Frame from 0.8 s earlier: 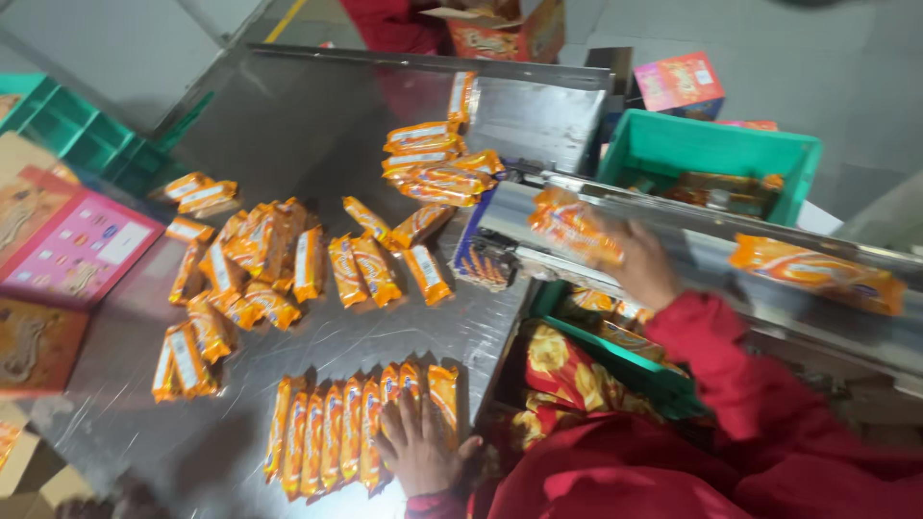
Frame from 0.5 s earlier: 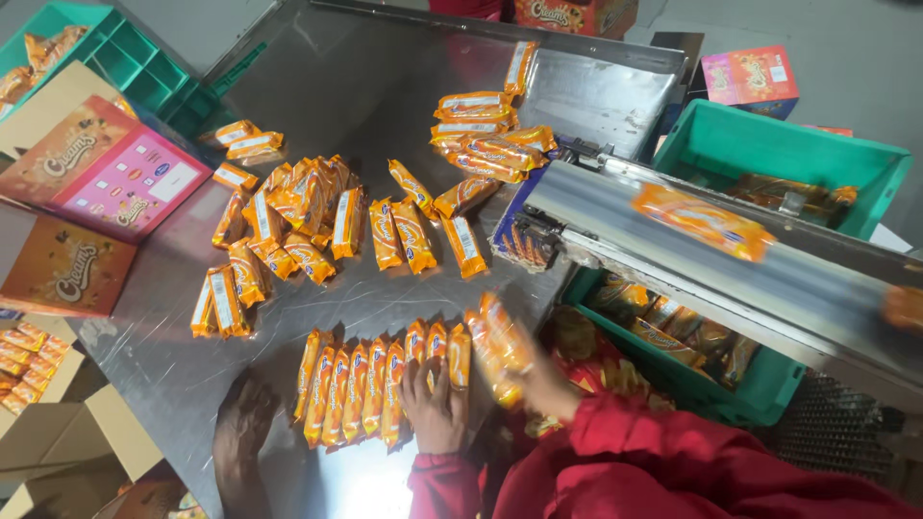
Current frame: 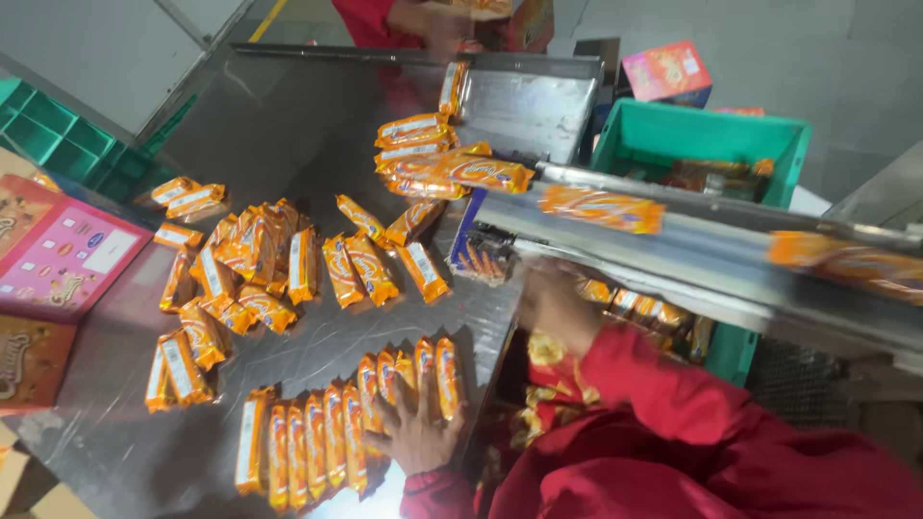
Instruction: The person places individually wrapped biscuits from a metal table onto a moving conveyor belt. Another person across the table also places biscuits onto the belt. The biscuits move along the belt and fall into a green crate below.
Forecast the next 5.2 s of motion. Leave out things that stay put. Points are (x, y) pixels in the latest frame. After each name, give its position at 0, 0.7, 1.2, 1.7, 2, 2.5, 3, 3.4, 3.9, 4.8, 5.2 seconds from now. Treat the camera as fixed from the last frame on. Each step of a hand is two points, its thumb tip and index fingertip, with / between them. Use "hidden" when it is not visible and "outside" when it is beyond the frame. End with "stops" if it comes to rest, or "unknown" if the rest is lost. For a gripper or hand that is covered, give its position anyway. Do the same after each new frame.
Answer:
bunch of orange biscuit packs: (601, 209) (623, 178) (435, 364) (433, 382) (404, 385) (404, 385) hidden hidden hidden hidden hidden
bunch of orange biscuit packs: hidden hidden hidden (603, 204) (627, 191) (446, 368) (408, 380) (408, 380) (408, 380) (408, 380) hidden
bunch of orange biscuit packs: hidden hidden hidden hidden hidden hidden hidden (838, 251) (587, 187) (570, 226) (413, 377)
row of orange biscuit packs: (339, 430) (309, 435) (304, 448) (313, 444) (334, 425) (334, 425) (334, 425) (334, 425) (334, 425) (334, 425) (367, 416)
left hand: (464, 404)/(425, 367) (415, 436)/(380, 394) (415, 423)/(381, 394) (473, 427)/(435, 376) (451, 419)/(420, 381) (457, 406)/(416, 365) (450, 416)/(443, 373) (436, 428)/(423, 384) (433, 423)/(421, 377) (428, 409)/(418, 374) (444, 422)/(398, 378)
right hand: (509, 309)/(504, 267) (631, 220)/(624, 164) (449, 396)/(467, 325) (583, 250)/(583, 211) (651, 238)/(644, 198) (467, 427)/(474, 362) (503, 177)/(487, 159) (538, 185)/(531, 175) (561, 197)/(553, 168) (572, 264)/(578, 212) (444, 409)/(441, 374)

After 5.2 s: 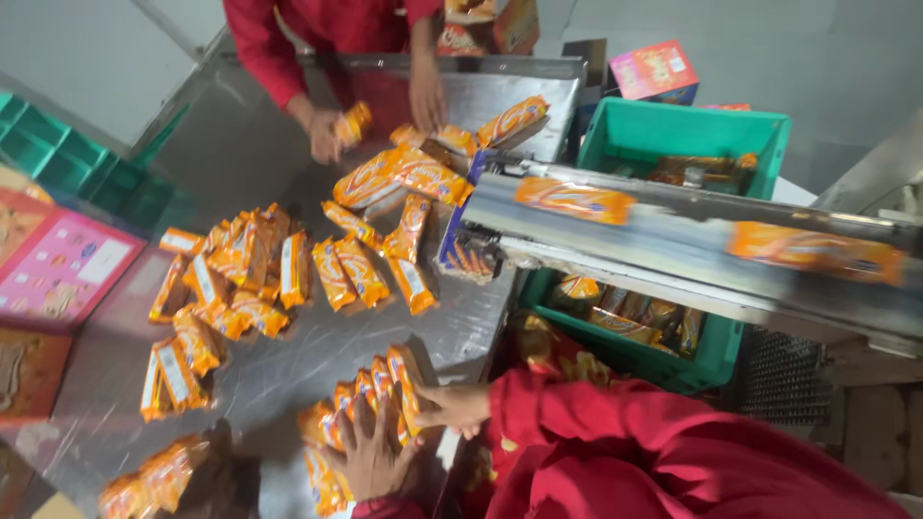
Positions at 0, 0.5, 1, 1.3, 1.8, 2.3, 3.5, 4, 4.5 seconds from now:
bunch of orange biscuit packs: (395, 389) (373, 400) (373, 400) (373, 400) (373, 400) hidden hidden hidden hidden
bunch of orange biscuit packs: (815, 252) (642, 195) (684, 196) (530, 218) (390, 381) (352, 411) (325, 428) hidden hidden
bunch of orange biscuit packs: hidden hidden hidden hidden (753, 234) (587, 201) (401, 378) (342, 401) (317, 432)
bunch of orange biscuit packs: hidden hidden hidden hidden hidden hidden (775, 236) (653, 180) (572, 196)
row of orange biscuit packs: (346, 432) (341, 418) (319, 434) (316, 448) (298, 454) (281, 452) (270, 446) stops
left hand: (429, 433)/(382, 390) (414, 414)/(398, 384) (421, 447)/(376, 406) (408, 434)/(371, 403) (412, 409)/(363, 383) (379, 437)/(353, 405) (435, 387)/(396, 355) (373, 422)/(330, 386) (441, 386)/(394, 359)
right hand: (428, 421)/(426, 385) (655, 237)/(659, 190) (681, 242)/(697, 171) (544, 272)/(552, 206) (428, 448)/(432, 401) (622, 238)/(612, 195) (471, 387)/(462, 355) (640, 217)/(677, 164) (568, 247)/(576, 183)

